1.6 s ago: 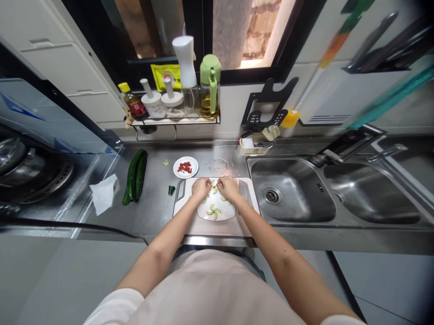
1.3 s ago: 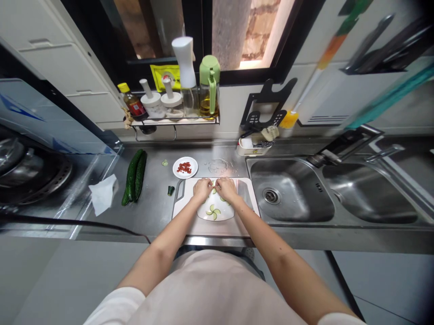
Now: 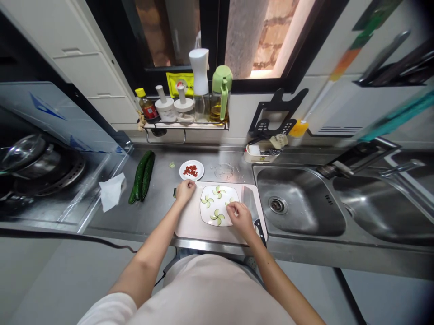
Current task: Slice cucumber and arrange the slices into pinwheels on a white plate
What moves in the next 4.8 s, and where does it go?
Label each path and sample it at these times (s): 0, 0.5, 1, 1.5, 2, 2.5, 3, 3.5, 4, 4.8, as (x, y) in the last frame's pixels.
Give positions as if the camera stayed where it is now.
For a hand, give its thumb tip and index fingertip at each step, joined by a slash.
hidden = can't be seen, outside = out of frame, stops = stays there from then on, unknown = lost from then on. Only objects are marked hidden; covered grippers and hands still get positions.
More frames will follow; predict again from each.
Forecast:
small red chili piece: hidden hidden hidden hidden (195, 174) (213, 185) (225, 191) (229, 194) (228, 200) (232, 203)
left hand: (194, 185)/(194, 184) (188, 176)/(188, 175) (188, 175)/(188, 175) (187, 173)/(187, 174) (197, 172)/(197, 174) (214, 184)/(214, 185) (224, 190)/(224, 192) (226, 194)/(227, 194) (227, 200)/(227, 199) (230, 202)/(230, 202)
right hand: (229, 206)/(228, 209) (233, 208)/(231, 210) (235, 209)/(233, 211) (235, 210)/(233, 213) (233, 209)/(232, 211) (232, 195)/(230, 197) (229, 192)/(227, 193) (232, 195)/(231, 197) (235, 202)/(235, 204) (234, 203)/(234, 205)

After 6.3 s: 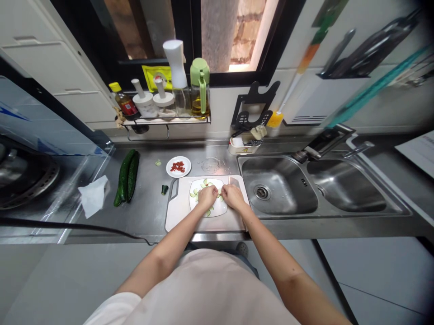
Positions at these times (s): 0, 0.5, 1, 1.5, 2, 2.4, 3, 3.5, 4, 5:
small red chili piece: hidden hidden hidden hidden hidden hidden hidden (182, 169) (191, 172) (204, 191)
left hand: (216, 193)/(217, 192) (219, 192)/(219, 192) (205, 184)/(206, 185) (180, 173)/(181, 174) (182, 169)/(185, 168) (182, 170)/(184, 169) (177, 172)/(180, 171) (182, 168)/(182, 167) (192, 172)/(192, 171) (205, 192)/(205, 190)
right hand: (223, 192)/(222, 192) (223, 192)/(223, 193) (223, 195)/(221, 197) (228, 201)/(226, 203) (228, 201)/(226, 201) (229, 201)/(227, 202) (228, 203)/(227, 204) (227, 203)/(225, 205) (222, 200)/(221, 201) (215, 196)/(213, 197)

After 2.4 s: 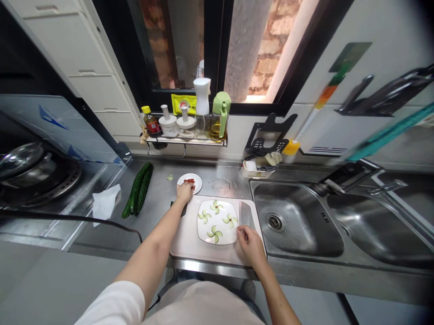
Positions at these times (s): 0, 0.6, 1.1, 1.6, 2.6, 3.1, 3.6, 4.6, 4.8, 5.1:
small red chili piece: hidden hidden (192, 187) (201, 192) (213, 214) (219, 218) (219, 218) (214, 231) stops
left hand: (192, 188)/(194, 188) (187, 189)/(189, 189) (192, 186)/(192, 186) (203, 192)/(202, 191) (215, 216)/(214, 214) (219, 219)/(218, 217) (219, 220)/(218, 218) (211, 230)/(212, 229) stops
right hand: (239, 230)/(237, 230) (238, 232)/(236, 233) (237, 232)/(235, 233) (232, 227)/(230, 228) (225, 222)/(222, 223) (222, 220)/(220, 220) (222, 220)/(221, 222) (219, 230)/(218, 233) stops

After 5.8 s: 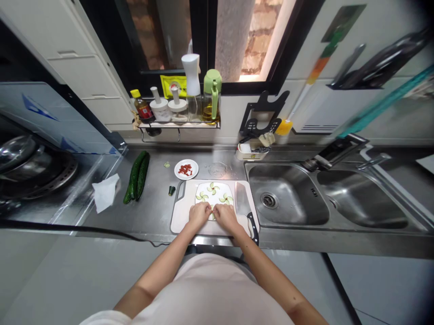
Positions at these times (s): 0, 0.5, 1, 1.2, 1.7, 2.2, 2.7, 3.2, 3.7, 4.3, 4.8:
left hand: (210, 209)/(210, 210) (210, 209)/(210, 211) (209, 209)/(210, 210) (208, 209)/(210, 210) (210, 209)/(210, 210) (209, 209)/(210, 210) (210, 209)/(210, 210) (209, 209)/(210, 210) (208, 208)/(209, 209) (208, 209)/(209, 209) (201, 198)/(203, 198)
right hand: (215, 210)/(215, 213) (217, 209)/(215, 211) (216, 212)/(215, 216) (216, 211)/(215, 214) (216, 212)/(214, 214) (216, 211)/(215, 211) (216, 211)/(215, 213) (216, 214)/(215, 217) (217, 213)/(216, 216) (215, 216)/(215, 217) (226, 211)/(224, 212)

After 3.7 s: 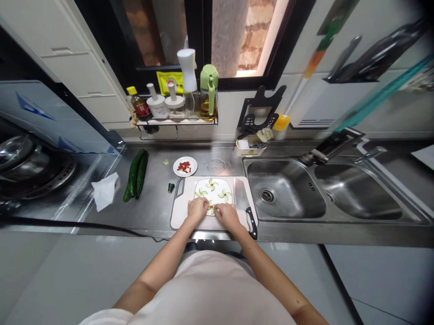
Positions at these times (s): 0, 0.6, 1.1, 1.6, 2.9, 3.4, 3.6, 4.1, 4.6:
small red chili piece: hidden hidden hidden hidden (184, 169) (192, 170) (195, 172) (205, 179) (207, 182)
left hand: (207, 204)/(208, 205) (207, 205)/(208, 205) (201, 194)/(202, 194) (185, 175)/(186, 172) (185, 170)/(185, 169) (193, 169)/(192, 169) (196, 171)/(195, 172) (204, 178)/(204, 180) (207, 181)/(206, 183)
right hand: (216, 209)/(215, 211) (215, 211)/(214, 212) (225, 206)/(223, 207) (231, 206)/(229, 207) (229, 205)/(227, 208) (223, 199)/(221, 200) (219, 192)/(217, 193) (210, 181)/(208, 182) (209, 182)/(208, 184)

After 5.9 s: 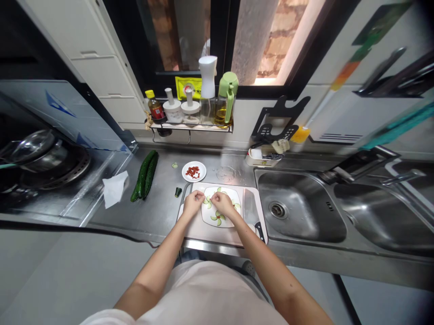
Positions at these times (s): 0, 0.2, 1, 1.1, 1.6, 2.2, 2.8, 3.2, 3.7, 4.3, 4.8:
left hand: (204, 198)/(203, 196) (203, 199)/(204, 198) (207, 200)/(206, 199) (207, 200)/(206, 199) (206, 200)/(206, 199) (206, 200)/(205, 198) (207, 200)/(206, 199) (205, 200)/(204, 198) (207, 200)/(205, 198) (205, 200)/(205, 197) (195, 201)/(195, 197)
right hand: (213, 199)/(212, 200) (212, 200)/(211, 201) (211, 200)/(211, 202) (211, 200)/(211, 202) (211, 200)/(211, 201) (214, 200)/(214, 199) (211, 200)/(212, 200) (214, 199)/(215, 199) (212, 200)/(212, 200) (214, 198)/(214, 198) (244, 201)/(243, 203)

